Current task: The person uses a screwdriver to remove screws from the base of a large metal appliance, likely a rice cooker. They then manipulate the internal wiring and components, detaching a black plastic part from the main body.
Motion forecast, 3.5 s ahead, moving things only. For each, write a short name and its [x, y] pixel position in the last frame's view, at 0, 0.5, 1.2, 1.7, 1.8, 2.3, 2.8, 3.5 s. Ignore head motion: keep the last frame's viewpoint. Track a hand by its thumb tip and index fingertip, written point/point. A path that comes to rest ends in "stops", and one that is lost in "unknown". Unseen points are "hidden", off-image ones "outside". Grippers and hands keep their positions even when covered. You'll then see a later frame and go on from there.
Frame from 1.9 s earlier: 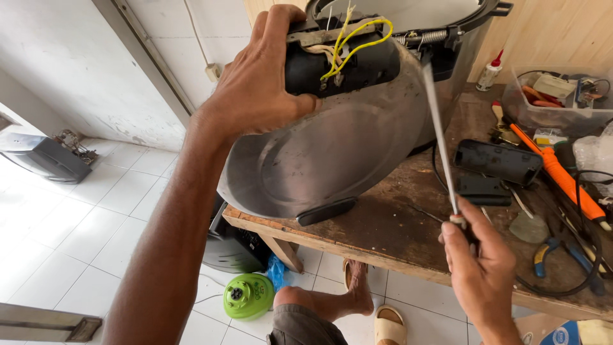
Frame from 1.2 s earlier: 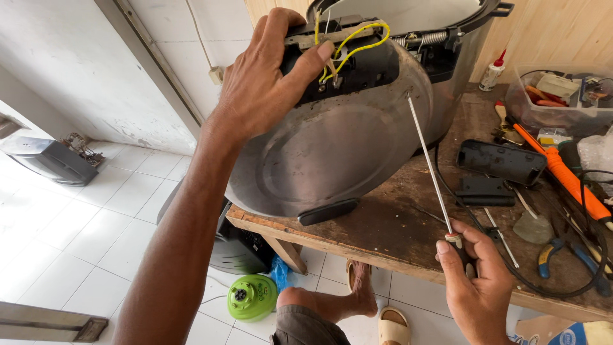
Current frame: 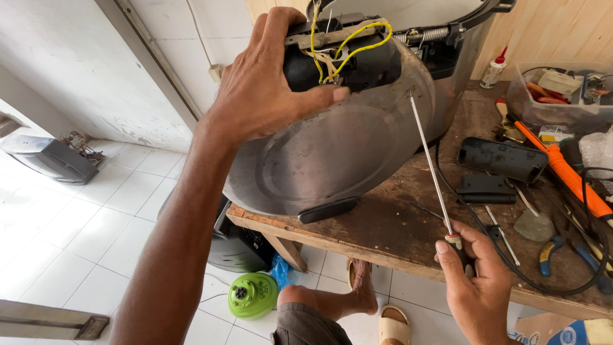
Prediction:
long screwdriver with grey, cream and orange handle: [443, 206] [443, 205] [414, 212] [419, 221] [418, 218] [438, 209] [464, 188] [469, 195]
short yellow wire piece: [312, 46] [306, 42] [323, 48] [319, 49] [319, 47] [321, 49] [326, 58] [313, 74]
left hand: [341, 98]/[303, 36] [329, 48]/[298, 44] [335, 113]/[315, 36] [330, 109]/[305, 39] [332, 110]/[307, 38] [334, 106]/[306, 37] [336, 103]/[314, 20] [337, 106]/[310, 29]
right hand: [444, 251]/[451, 229] [444, 250]/[451, 227] [435, 261]/[444, 243] [439, 267]/[448, 251] [440, 268]/[448, 251] [473, 253]/[473, 245] [509, 235]/[475, 208] [506, 238]/[483, 219]

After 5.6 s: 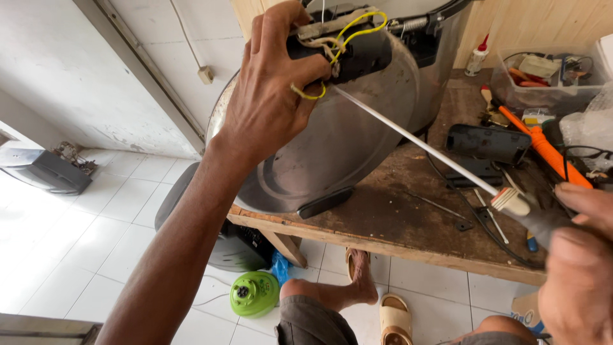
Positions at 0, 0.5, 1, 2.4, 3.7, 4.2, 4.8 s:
round steel cooker lid with black hinge and wires: [316, 125] [328, 126] [329, 124] [360, 127] hidden hidden [322, 122]
long screwdriver with grey, cream and orange handle: [465, 172] [490, 173] [548, 173] [423, 198] stops
short yellow wire piece: [308, 96] [330, 98] [306, 58] outside outside hidden hidden
left hand: [310, 86]/[323, 84] [324, 92]/[338, 81] [350, 85]/[337, 77] [402, 17]/[389, 39] unknown
right hand: [580, 217]/[551, 230] [542, 254]/[572, 221] [579, 235]/[568, 224] [402, 28]/[404, 14] outside outside [506, 114]/[510, 95]

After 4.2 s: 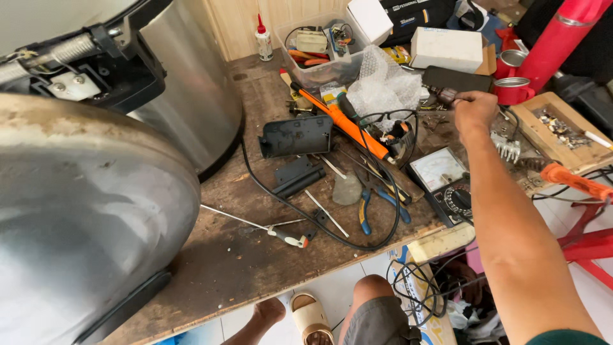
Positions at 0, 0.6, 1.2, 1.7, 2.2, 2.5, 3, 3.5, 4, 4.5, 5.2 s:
right hand: [456, 95]/[455, 86] [252, 156]/[244, 129] outside outside outside outside outside outside outside outside unknown

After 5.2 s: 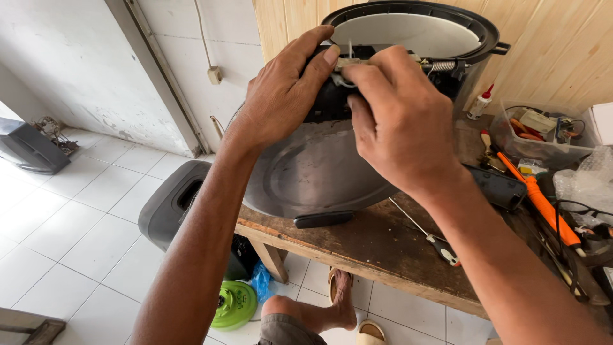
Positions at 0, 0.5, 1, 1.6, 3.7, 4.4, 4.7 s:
round steel cooker lid with black hinge and wires: [330, 146] [329, 147] [333, 144] [341, 157] [324, 156] [267, 208] [244, 208]
long screwdriver with grey, cream and orange handle: [422, 230] [422, 230] [422, 230] [422, 230] [421, 232] [339, 255] [326, 246]
left hand: [334, 56]/[334, 33] [332, 57]/[334, 37] [345, 66]/[335, 46] [326, 94]/[318, 72] [322, 92]/[281, 106] [162, 199]/[166, 195] [144, 189]/[149, 185]
right hand: [361, 96]/[348, 75] [410, 59]/[405, 59] [405, 138]/[419, 109] [425, 150]/[442, 126] [448, 260]/[447, 251] [326, 286]/[325, 286] [309, 266]/[300, 269]

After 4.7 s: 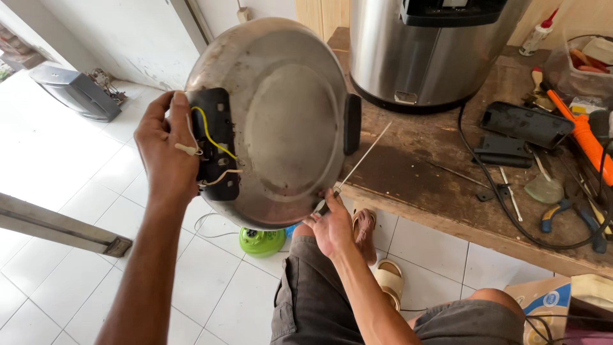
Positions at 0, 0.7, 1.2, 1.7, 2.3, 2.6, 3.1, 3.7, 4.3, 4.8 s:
round steel cooker lid with black hinge and wires: [270, 125] [390, 190] [418, 192] [418, 195] [418, 199] stops
long screwdriver with grey, cream and orange handle: [349, 176] [523, 166] [560, 167] [528, 316] [422, 272] [418, 270] [394, 271] [410, 278] [417, 280] [417, 277]
left hand: [184, 98]/[188, 99] [308, 236]/[319, 240] [345, 263]/[368, 260] [367, 285]/[371, 267] [370, 286]/[374, 264] [371, 285]/[374, 263] [371, 287]/[374, 264] [371, 282]/[376, 265] [365, 285]/[373, 267] [357, 268]/[374, 267]
right hand: [331, 191]/[323, 194] [496, 196]/[499, 198] [550, 199]/[558, 180] [588, 326]/[572, 288] [461, 272]/[450, 268] [451, 269]/[451, 269] [420, 257]/[409, 283] [433, 272]/[436, 287] [445, 276]/[445, 290] [429, 306]/[445, 258]

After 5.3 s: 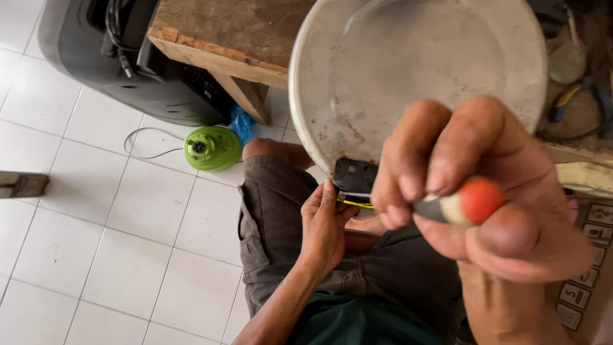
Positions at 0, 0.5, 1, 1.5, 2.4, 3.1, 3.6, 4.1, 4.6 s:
long screwdriver with grey, cream and orange handle: [426, 206] [447, 214] [449, 189] [432, 206] [416, 219] [422, 230] [433, 193] [451, 205] [475, 197]
left hand: [329, 186]/[349, 187] [332, 186]/[347, 195] [335, 188]/[354, 191] [337, 189]/[356, 189] [337, 197]/[337, 186] [336, 197]/[334, 186] [342, 211]/[339, 203] stops
right hand: [498, 230]/[444, 189] [484, 216]/[438, 197] [546, 161]/[413, 206] [605, 190]/[402, 178] [563, 278]/[433, 179] [564, 221]/[399, 211] [357, 193]/[373, 195] [366, 198]/[376, 194] [394, 196]/[394, 188]

